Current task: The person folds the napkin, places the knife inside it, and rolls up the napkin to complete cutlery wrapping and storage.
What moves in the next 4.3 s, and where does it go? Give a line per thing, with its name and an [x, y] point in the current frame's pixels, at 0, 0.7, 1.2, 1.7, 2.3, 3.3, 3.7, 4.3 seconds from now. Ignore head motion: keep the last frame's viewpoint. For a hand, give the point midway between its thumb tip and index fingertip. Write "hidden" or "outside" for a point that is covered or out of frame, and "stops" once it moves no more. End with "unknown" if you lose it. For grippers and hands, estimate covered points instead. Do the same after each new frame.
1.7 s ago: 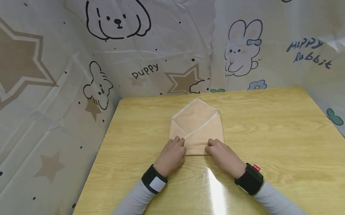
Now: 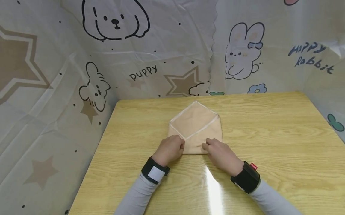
left hand: [177, 148] [183, 147] [183, 152] [185, 147] stops

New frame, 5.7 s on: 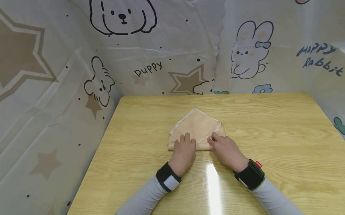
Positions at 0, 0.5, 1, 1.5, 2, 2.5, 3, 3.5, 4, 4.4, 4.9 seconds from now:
left hand: [187, 147] [188, 146] [189, 145] [187, 144] [187, 141] [188, 138] [187, 143] [186, 142] [185, 142] stops

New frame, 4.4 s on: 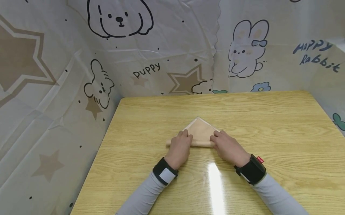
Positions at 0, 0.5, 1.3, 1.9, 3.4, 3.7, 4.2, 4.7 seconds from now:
peach cloth napkin with white trim: [198, 136] [198, 135] [199, 135] [199, 136] [198, 141] stops

